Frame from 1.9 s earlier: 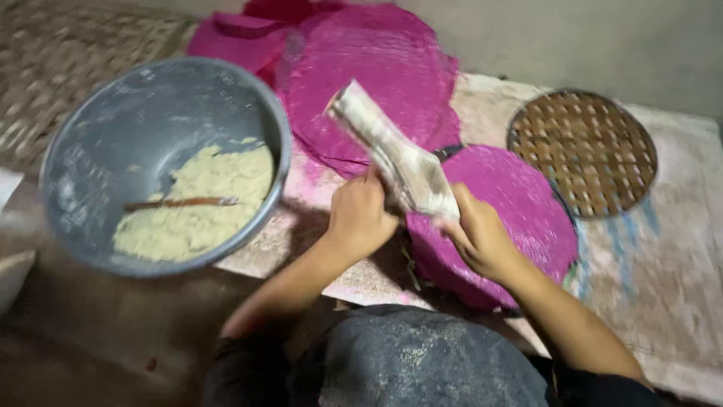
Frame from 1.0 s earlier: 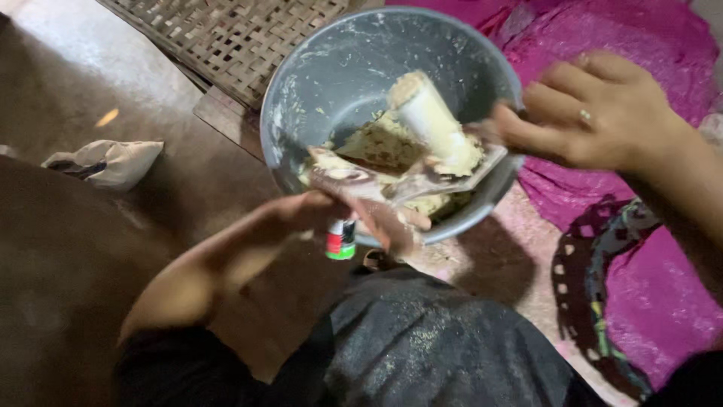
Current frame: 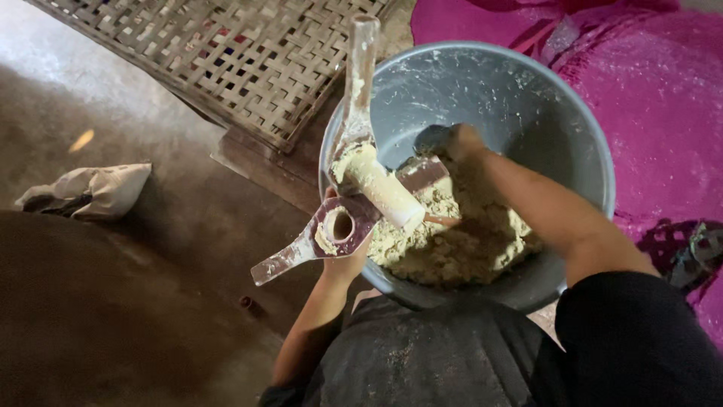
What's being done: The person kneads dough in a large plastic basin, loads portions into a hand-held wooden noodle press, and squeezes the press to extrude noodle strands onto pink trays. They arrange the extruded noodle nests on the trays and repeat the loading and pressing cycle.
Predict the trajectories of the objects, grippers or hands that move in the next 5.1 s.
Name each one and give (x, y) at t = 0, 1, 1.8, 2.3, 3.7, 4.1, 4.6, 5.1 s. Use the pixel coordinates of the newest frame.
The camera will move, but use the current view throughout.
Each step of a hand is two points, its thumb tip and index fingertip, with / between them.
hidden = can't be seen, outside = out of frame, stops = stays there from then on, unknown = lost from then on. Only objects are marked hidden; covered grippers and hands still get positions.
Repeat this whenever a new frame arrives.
wooden noodle press: (348, 198) (328, 207) (326, 206) (328, 190) (334, 196) (330, 197) (347, 167) (341, 160)
left hand: (375, 217)/(373, 209) (356, 231)/(331, 204) (356, 230)/(327, 200) (356, 209)/(343, 188) (362, 216)/(341, 195) (357, 213)/(341, 195) (369, 187)/(360, 177) (364, 181)/(357, 172)
right hand: (428, 152)/(441, 141) (380, 183)/(366, 176) (405, 195)/(397, 169) (454, 217)/(453, 203) (431, 194)/(423, 183) (448, 234)/(451, 219) (449, 167)/(450, 165) (423, 205)/(425, 204)

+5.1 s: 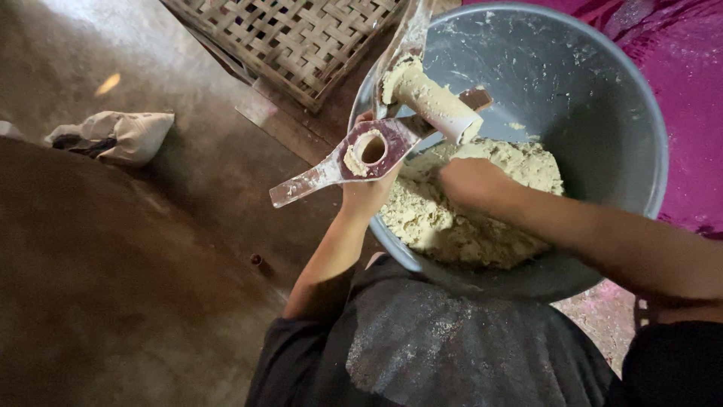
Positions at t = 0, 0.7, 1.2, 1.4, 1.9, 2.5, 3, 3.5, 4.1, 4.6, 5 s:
wooden noodle press: (384, 124) (390, 103) (447, 142) (430, 122) (416, 108) (440, 78) (470, 136) (440, 139) (454, 143) (441, 136) (418, 111)
thin brown wooden spatula: hidden (509, 184) (568, 177) (591, 168) (570, 142) (499, 159) (536, 159) (573, 166) (562, 184) (597, 165) (599, 180)
left hand: (404, 149)/(398, 139) (400, 119)/(382, 75) (465, 170)/(470, 137) (432, 151)/(436, 123) (427, 132)/(429, 100) (442, 115)/(441, 72) (466, 161)/(487, 102) (438, 177)/(443, 130) (427, 134)/(454, 115) (439, 163)/(446, 96) (423, 140)/(423, 105)
right hand: (458, 185)/(460, 185) (553, 203)/(523, 184) (516, 170)/(512, 165) (618, 181)/(599, 164) (570, 169)/(551, 128) (491, 173)/(494, 145) (510, 182)/(519, 173) (582, 175)/(575, 169) (525, 201)/(524, 182) (596, 188)/(574, 178) (560, 173)/(564, 166)

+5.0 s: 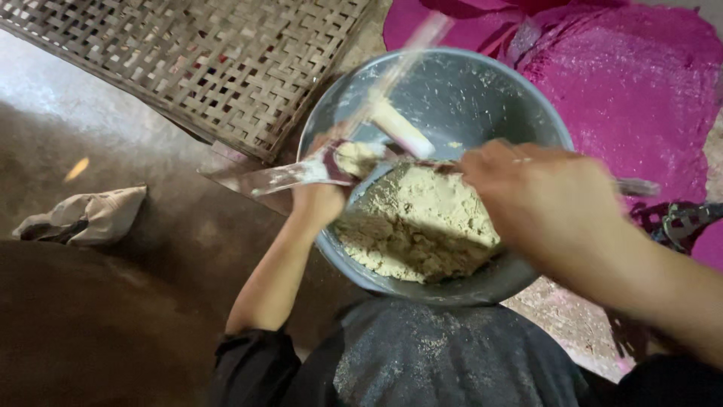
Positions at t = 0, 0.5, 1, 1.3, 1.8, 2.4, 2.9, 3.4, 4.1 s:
wooden noodle press: (356, 145) (355, 130) (321, 99) (528, 227) (693, 327) outside outside outside (714, 293)
thin brown wooden spatula: (503, 174) (417, 158) (391, 204) (367, 218) stops
left hand: (366, 168)/(359, 139) (366, 149)/(353, 121) (339, 142)/(338, 131) (472, 269)/(489, 240) (674, 321)/(675, 302) outside (687, 210)/(714, 206) (668, 191)/(689, 200) (634, 214)/(654, 240)
right hand: (469, 174)/(473, 168) (435, 191)/(421, 164) (416, 215)/(408, 178) (639, 191)/(658, 119) outside outside outside/(722, 356) outside outside

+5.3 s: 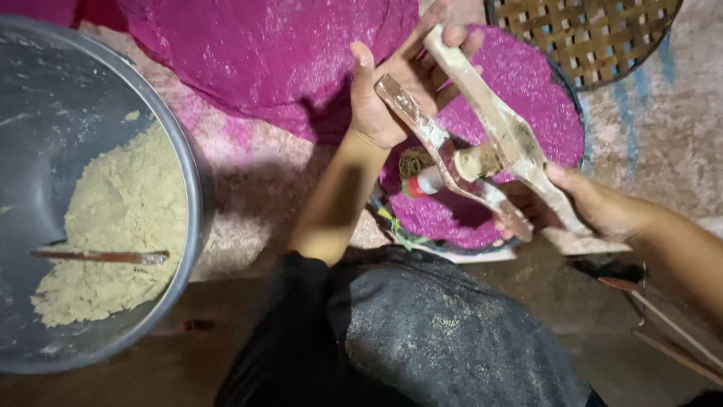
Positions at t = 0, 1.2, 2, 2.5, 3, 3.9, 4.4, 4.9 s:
wooden noodle press: (491, 153) (478, 60) (507, 81) (487, 37) (490, 34) (549, 22) (626, 187) (629, 181)
left hand: (356, 53)/(439, 22) outside (386, 19)/(430, 11) outside outside (414, 46)/(411, 27) (475, 225)/(471, 185) (486, 232)/(481, 184)
right hand: (545, 165)/(511, 194) (529, 82)/(529, 108) (563, 100)/(518, 145) (537, 62)/(524, 96) (534, 57)/(527, 103) (587, 55)/(559, 86) (699, 239)/(599, 224) (706, 234)/(591, 212)

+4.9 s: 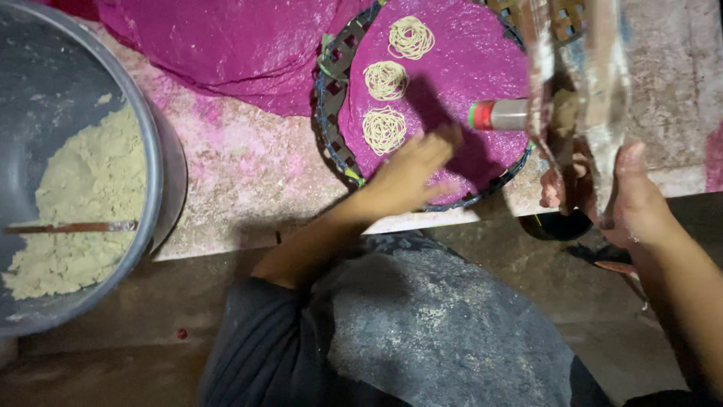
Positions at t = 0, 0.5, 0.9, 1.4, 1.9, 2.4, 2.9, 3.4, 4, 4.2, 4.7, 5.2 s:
wooden noodle press: (574, 113) (454, 129) (463, 126) (467, 115) (468, 104) (461, 98) (462, 76) (466, 63) (491, 42) (498, 25) (223, 269) (21, 255)
left hand: (456, 192)/(450, 149) (334, 55)/(371, 74) (344, 61)/(378, 82) (351, 46)/(384, 67) (406, 114)/(411, 103) (347, 14)/(390, 24) (355, 21)/(383, 35) (367, 3)/(393, 15) (412, 55)/(407, 29) (409, 99)/(411, 50) (246, 230)/(258, 210) outside
right hand: (644, 147)/(548, 154) (507, 137)/(512, 169) (510, 135)/(517, 155) (513, 126)/(516, 138) (517, 122)/(520, 146) (511, 99)/(513, 142) (504, 80)/(512, 105) (512, 70)/(519, 96) (527, 60)/(525, 88) (529, 52)/(524, 72) (289, 237)/(255, 160) (83, 171)/(58, 151)

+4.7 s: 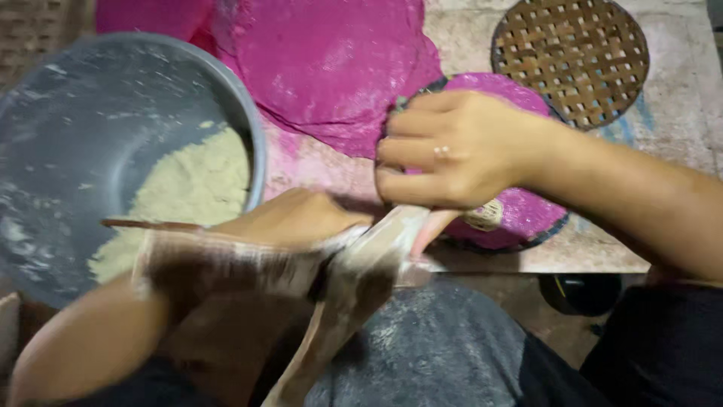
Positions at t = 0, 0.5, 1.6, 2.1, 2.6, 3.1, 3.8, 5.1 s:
wooden noodle press: (339, 266) (154, 237) (22, 220) (39, 207) (149, 195) (119, 191) (55, 163) (103, 194)
thin brown wooden spatula: (152, 225) (152, 225) hidden (190, 215) (145, 193) (91, 197) (112, 192) (82, 171)
left hand: (355, 238)/(360, 225) (68, 273)/(103, 284) (60, 222)/(6, 211) (82, 217)/(19, 200) (173, 215)/(148, 179) (136, 212)/(100, 175) (95, 182)/(45, 154) (124, 220)/(77, 175)
right hand: (409, 242)/(397, 178) (236, 174)/(225, 156) (195, 251)/(190, 242) (230, 206)/(227, 209) (169, 200)/(168, 191) (141, 199)/(136, 190) (153, 188)/(134, 165) (139, 176)/(148, 165)

